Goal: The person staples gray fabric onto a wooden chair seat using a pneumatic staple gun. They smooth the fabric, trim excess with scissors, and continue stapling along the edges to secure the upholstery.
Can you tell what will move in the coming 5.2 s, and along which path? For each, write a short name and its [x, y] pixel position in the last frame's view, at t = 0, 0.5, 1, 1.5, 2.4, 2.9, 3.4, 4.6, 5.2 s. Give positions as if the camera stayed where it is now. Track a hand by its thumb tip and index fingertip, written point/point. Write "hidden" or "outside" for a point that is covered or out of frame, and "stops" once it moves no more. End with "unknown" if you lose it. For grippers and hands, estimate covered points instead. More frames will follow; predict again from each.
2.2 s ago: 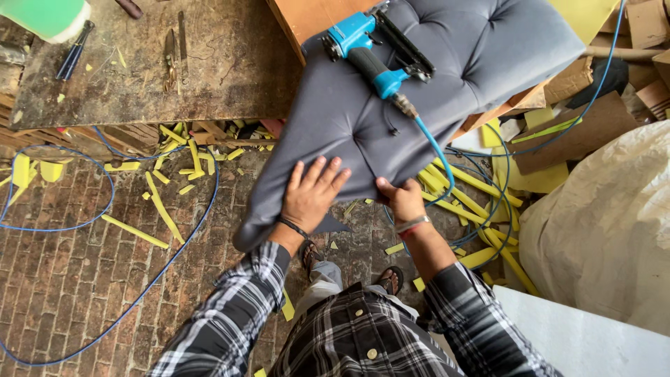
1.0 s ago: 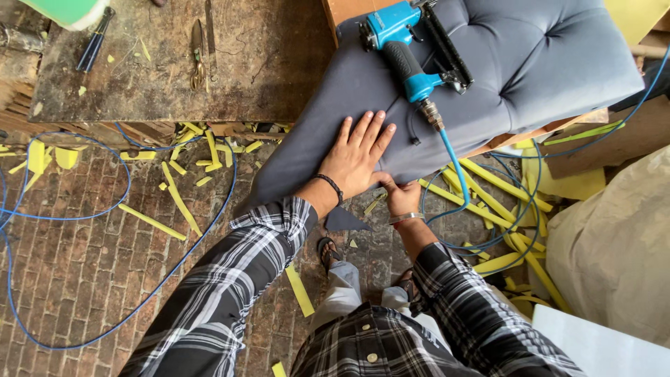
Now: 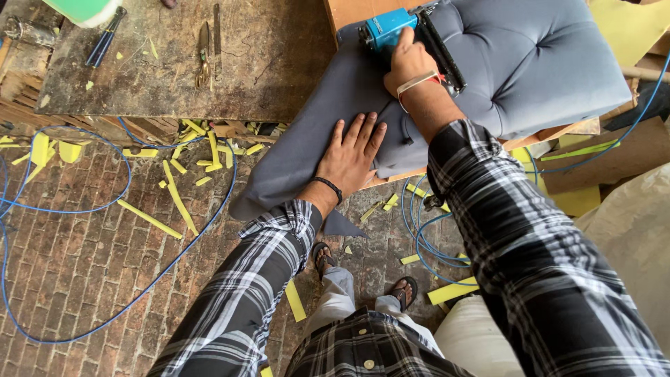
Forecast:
blue pneumatic staple gun: [406, 44] [427, 224] [378, 214] [385, 211] [445, 186] [448, 189] [457, 184] [471, 189] [468, 188]
left hand: [373, 163]/[384, 120] [385, 178]/[381, 127] [370, 169]/[380, 127] [369, 174]/[378, 129] [422, 180]/[454, 135] [461, 158]/[477, 115] [453, 165]/[490, 139] [442, 162]/[486, 140] [441, 169]/[489, 139]
right hand: [383, 78]/[412, 26] [423, 220]/[412, 218] [391, 204]/[378, 203] [397, 206]/[386, 207] [444, 171]/[450, 175] [445, 177]/[456, 181] [458, 167]/[466, 173] [492, 191]/[474, 190] [484, 194]/[472, 192]

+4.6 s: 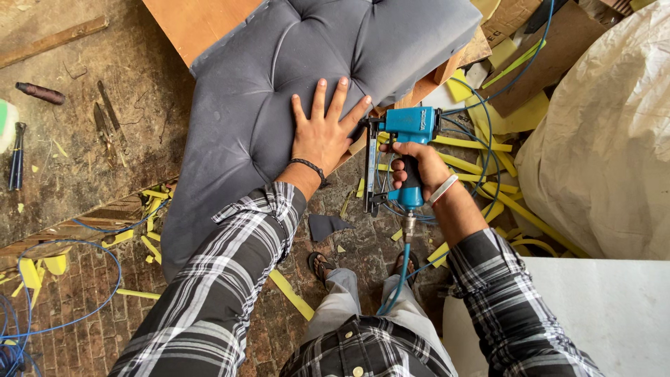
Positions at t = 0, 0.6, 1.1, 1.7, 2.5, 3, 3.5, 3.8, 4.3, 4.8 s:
blue pneumatic staple gun: [404, 145] [402, 143] [379, 175] [372, 177] [354, 191] [348, 192] [338, 194] [352, 179] [356, 173] [313, 208]
wooden seat with gray tufted fabric: [309, 73] [309, 73] [309, 73] [309, 73] [304, 87] [309, 86] [305, 89] [306, 86] [304, 86] [317, 79]
left hand: [344, 136]/[368, 98] [348, 142]/[368, 97] [347, 134]/[369, 91] [306, 170]/[312, 123] [298, 178]/[299, 175] [300, 163]/[298, 166] [297, 162]/[293, 166] [299, 164]/[297, 170] [299, 160]/[295, 166] [316, 171]/[318, 172]
right hand: [397, 144]/[383, 150] [394, 150]/[386, 151] [367, 180]/[365, 173] [359, 185]/[357, 176] [342, 204]/[342, 188] [335, 207]/[336, 193] [325, 206]/[325, 199] [345, 184]/[335, 181] [346, 168]/[336, 174] [330, 231]/[322, 194]

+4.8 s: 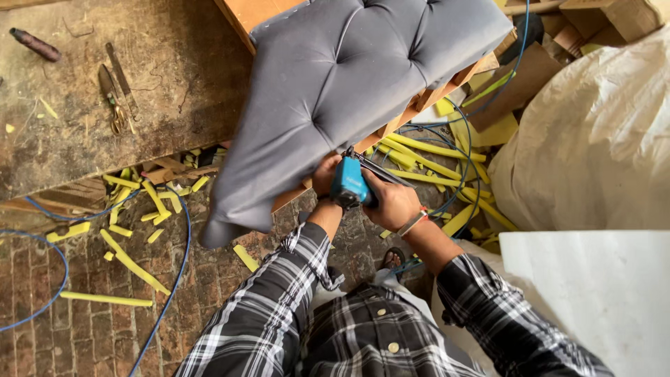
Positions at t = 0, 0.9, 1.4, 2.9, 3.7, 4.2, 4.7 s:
blue pneumatic staple gun: [354, 182] [361, 126] [323, 46] [322, 113] [299, 109] outside outside
wooden seat with gray tufted fabric: [356, 71] [345, 75] [341, 64] [347, 74] [346, 34] outside outside
left hand: [347, 154]/[346, 156] [255, 221]/[254, 213] [271, 217]/[240, 204] [252, 219]/[251, 207] [274, 203]/[250, 186] outside outside
right hand: [367, 204]/[364, 169] [375, 154]/[382, 109] [317, 74]/[329, 29] [336, 140]/[345, 98] [314, 154]/[312, 103] outside outside

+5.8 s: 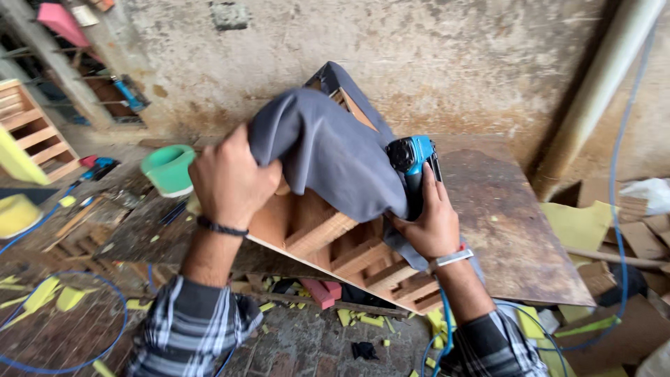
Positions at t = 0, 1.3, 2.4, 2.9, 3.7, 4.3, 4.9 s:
blue pneumatic staple gun: [416, 168] [340, 279] [311, 258] stops
wooden seat with gray tufted fabric: [335, 194] [360, 263] [314, 281] [316, 279] [331, 275] [321, 294] [297, 312]
left hand: [271, 156]/[254, 140] outside/[269, 348] outside/[250, 374] outside [299, 375]/[313, 369] outside outside
right hand: [389, 216]/[430, 162] [370, 315]/[356, 271] [260, 344]/[253, 318] [248, 345]/[243, 317] outside/[304, 370] outside/[290, 365] outside

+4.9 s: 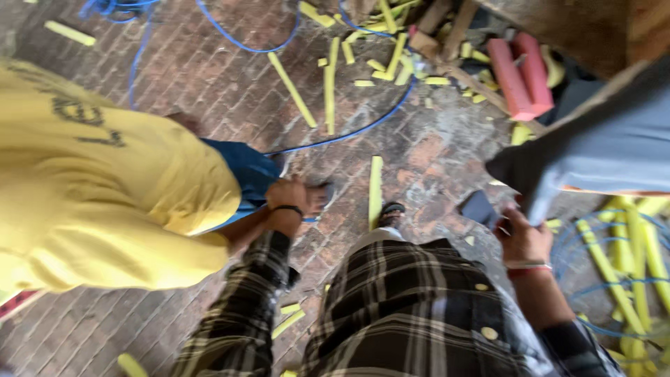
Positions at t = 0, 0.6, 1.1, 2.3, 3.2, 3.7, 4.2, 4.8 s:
blue pneumatic staple gun: outside outside outside outside outside outside [661, 286] [618, 237]
wooden seat with gray tufted fabric: [612, 131] outside outside outside outside outside outside outside
left hand: [313, 196]/[298, 182] [500, 168]/[517, 194] [516, 192]/[520, 201] [549, 186]/[553, 140] [555, 168]/[552, 140] [522, 160]/[509, 127] [534, 146]/[609, 114] [523, 143]/[602, 109]
right hand: [510, 209]/[518, 200] [510, 238]/[522, 229] [518, 205]/[536, 206] [584, 221]/[582, 197] outside outside [568, 248]/[564, 254] [555, 218]/[533, 199]

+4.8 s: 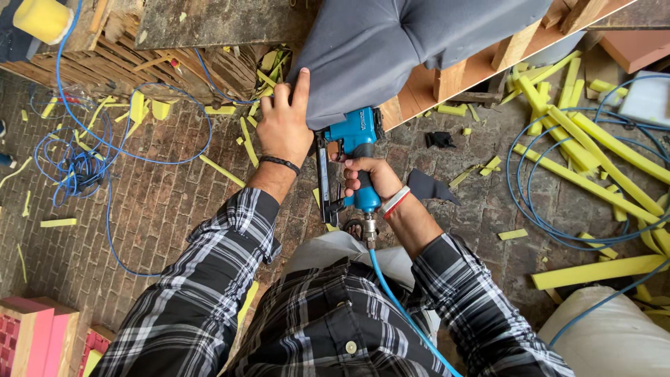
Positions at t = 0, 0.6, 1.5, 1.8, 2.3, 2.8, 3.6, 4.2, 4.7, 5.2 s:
blue pneumatic staple gun: [353, 152] [348, 106] outside outside hidden hidden hidden hidden hidden hidden
wooden seat with gray tufted fabric: [414, 47] [425, 8] [411, 10] [414, 35] [421, 46] [407, 50] [412, 57] [410, 57] [415, 61] [406, 60]
left hand: [293, 121]/[304, 69] [314, 154]/[278, 95] [340, 147]/[312, 85] [342, 155]/[321, 95] [349, 152]/[342, 117] [330, 153]/[333, 114] [350, 162]/[329, 104] [328, 159]/[328, 120] [346, 162]/[346, 157] [355, 163]/[318, 100]
right hand: [347, 162]/[333, 157] [428, 162]/[433, 153] [377, 132]/[366, 140] [398, 157]/[403, 160] [373, 165]/[379, 165] [374, 174]/[381, 171] [354, 162]/[374, 154] [369, 172]/[380, 169] [365, 175]/[381, 165] [345, 158]/[362, 151]

